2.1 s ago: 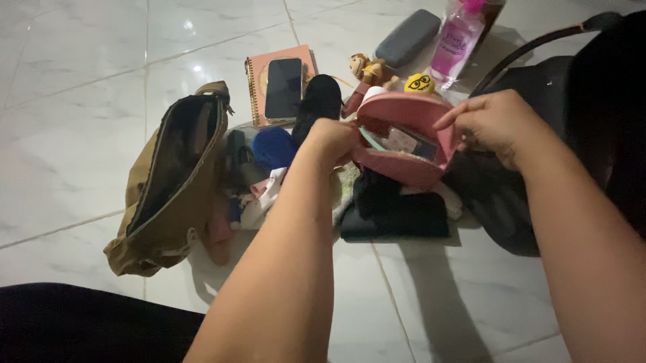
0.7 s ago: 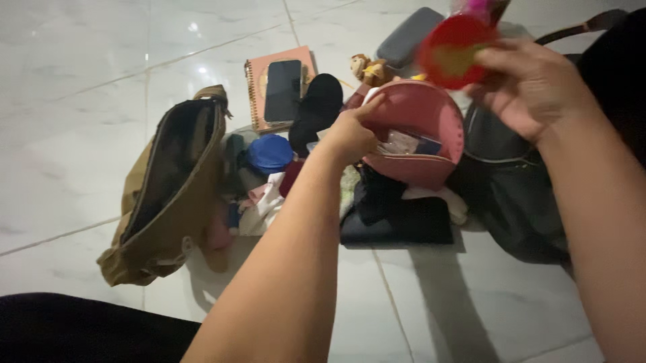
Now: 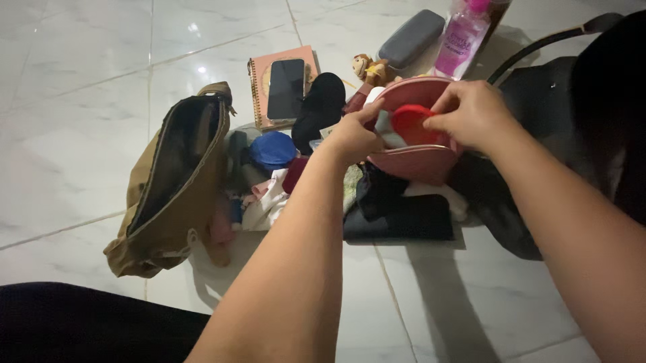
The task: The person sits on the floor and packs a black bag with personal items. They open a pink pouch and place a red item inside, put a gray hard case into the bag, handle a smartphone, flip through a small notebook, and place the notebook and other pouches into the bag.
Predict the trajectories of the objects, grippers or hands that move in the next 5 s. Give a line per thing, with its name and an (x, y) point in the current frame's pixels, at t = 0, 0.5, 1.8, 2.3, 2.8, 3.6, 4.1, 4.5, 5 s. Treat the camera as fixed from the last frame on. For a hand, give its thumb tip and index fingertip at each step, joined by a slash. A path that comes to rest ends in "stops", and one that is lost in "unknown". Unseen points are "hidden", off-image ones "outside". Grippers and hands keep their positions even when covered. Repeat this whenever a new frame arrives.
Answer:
pink zip pouch: (414, 133) (424, 130) (453, 100) (497, 76) (477, 102) (443, 130) (435, 147) (435, 147) (403, 119)
round red item: (416, 125) (407, 142) hidden hidden hidden hidden hidden hidden hidden
black fabric hair bow: (382, 194) (382, 194) (382, 194) (385, 182) (377, 128) (395, 66) (444, 81) (479, 67) (475, 63)
left hand: (382, 147)/(384, 100) (403, 159)/(379, 105) (396, 58)/(384, 54) (375, 155)/(355, 153) (371, 137)/(361, 132) (359, 57)/(364, 75) (422, 65)/(426, 65) (433, 55)/(439, 47) (430, 114)/(396, 102)
right hand: (428, 125)/(436, 119) (419, 148)/(428, 132) (492, 63)/(498, 64) (563, 42)/(558, 53) (532, 66)/(528, 74) (470, 119)/(476, 97) (469, 65)/(466, 63) (483, 60)/(493, 34) (486, 44)/(496, 21)

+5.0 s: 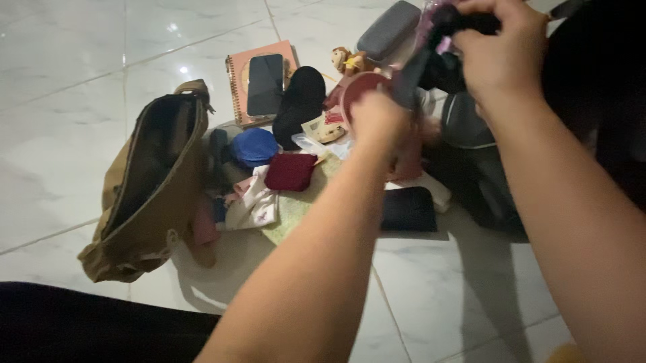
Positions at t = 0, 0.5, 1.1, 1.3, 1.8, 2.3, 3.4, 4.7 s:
pink zip pouch: (382, 111) (405, 108) (391, 108) (388, 105) (398, 113) (388, 112) (406, 131) (410, 133)
black fabric hair bow: (439, 50) (474, 45) (462, 61) (399, 132) (396, 120) (383, 114) hidden hidden
left hand: (408, 105)/(376, 95) (437, 132)/(423, 132) (406, 158)/(400, 140) (407, 162)/(406, 150) (416, 171)/(395, 161) (416, 169)/(402, 141) (385, 152)/(381, 145) (402, 107)/(388, 83)
right hand: (456, 34)/(464, 10) (525, 18)/(537, 2) (503, 31)/(499, 35) (412, 91)/(405, 96) (406, 111)/(412, 100) (433, 99)/(427, 103) (445, 124)/(422, 101) (399, 85)/(397, 74)

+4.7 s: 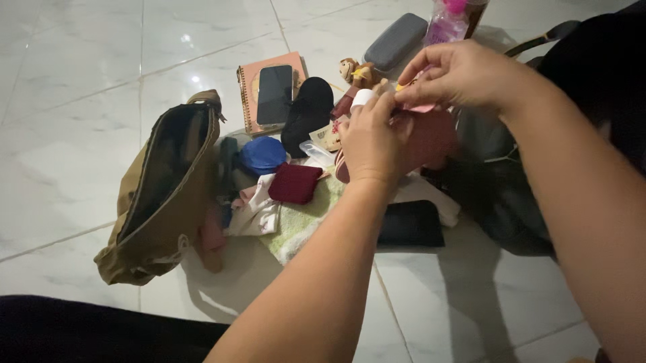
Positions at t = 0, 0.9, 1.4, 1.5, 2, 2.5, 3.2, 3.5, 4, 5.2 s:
pink zip pouch: (419, 139) (481, 62) outside outside outside stops
long black wallet: (407, 225) (407, 225) (407, 225) (407, 225) (407, 225) (407, 225) (407, 225) (407, 225) (373, 193) (516, 56)
black tote bag: (555, 141) (555, 141) (595, 132) (607, 129) (571, 123) (591, 119) (625, 95) stops
left hand: (410, 115)/(396, 92) (366, 79)/(364, 92) (515, 120)/(496, 83) (515, 78)/(506, 36) (512, 76)/(501, 23) (508, 60)/(490, 19) (470, 88)/(478, 77) (367, 113)/(356, 93) (398, 204)/(374, 182) (449, 47)/(447, 52)
right hand: (407, 94)/(406, 83) (547, 16)/(545, 26) (618, 85)/(634, 84) (604, 89)/(623, 87) (602, 95)/(638, 86) outside outside (492, 54)/(486, 62) (430, 121)/(432, 136) (531, 42)/(506, 51)

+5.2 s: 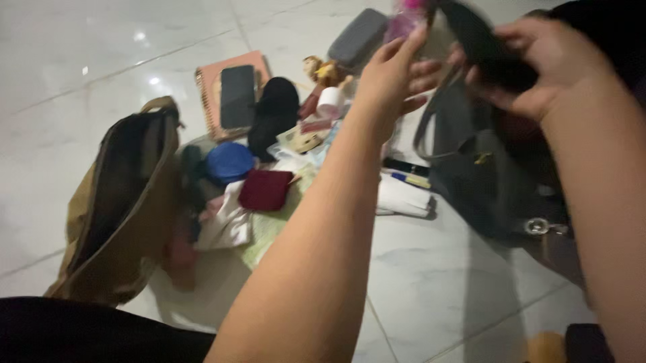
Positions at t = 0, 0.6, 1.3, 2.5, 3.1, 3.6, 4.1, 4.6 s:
long black wallet: (482, 48) outside outside hidden hidden hidden hidden hidden
gray hard glasses case: (358, 38) (358, 38) (358, 38) (358, 38) (358, 38) (358, 38) (358, 38) (344, 27)
yellow emoji face item: (376, 81) (376, 81) (376, 81) (376, 81) (376, 81) (376, 81) (376, 81) (356, 68)
left hand: (418, 37)/(417, 42) outside outside outside outside (397, 81)/(399, 80) (348, 72)/(343, 69) (345, 74)/(320, 54)
right hand: (498, 30)/(474, 39) outside outside outside outside (476, 38)/(477, 24) (374, 124)/(373, 105) (363, 115)/(361, 104)

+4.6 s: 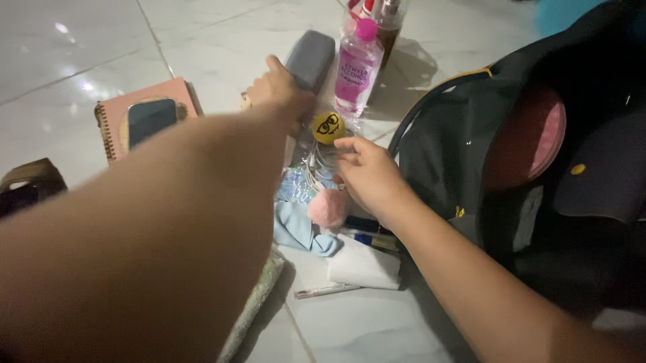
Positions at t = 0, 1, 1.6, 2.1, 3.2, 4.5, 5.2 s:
gray hard glasses case: (307, 66) (448, 231) outside (425, 245) (436, 239) hidden outside
eyeglasses: hidden hidden hidden hidden hidden (338, 208) (322, 196)
left hand: (311, 101)/(276, 75) (398, 188)/(364, 158) (299, 162)/(322, 162) (368, 226)/(364, 214) (351, 209)/(354, 216) (248, 144)/(313, 147) (319, 191)/(323, 169)
right hand: (337, 164)/(334, 146) (417, 119)/(393, 115) (373, 169)/(355, 194) (421, 127)/(450, 130) (412, 125)/(485, 119) (367, 173)/(355, 155) (427, 144)/(390, 147)

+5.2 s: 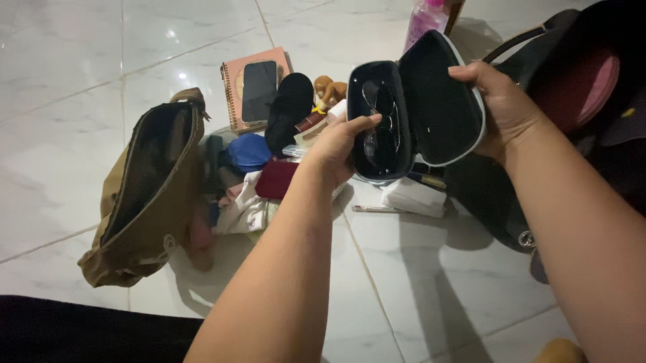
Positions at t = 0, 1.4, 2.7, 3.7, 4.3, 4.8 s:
gray hard glasses case: (414, 109) (430, 88) (410, 135) (420, 112) (431, 102) (394, 115)
eyeglasses: (380, 123) (385, 84) (310, 148) (393, 130) (386, 101) hidden
left hand: (378, 117)/(381, 112) (374, 90)/(376, 104) (324, 159)/(318, 145) (397, 81)/(375, 115) (376, 91)/(367, 95) (368, 68)/(394, 98)
right hand: (456, 73)/(432, 87) (477, 61)/(446, 65) (440, 95)/(419, 106) (456, 80)/(427, 92) (488, 68)/(450, 69) (417, 69)/(401, 86)

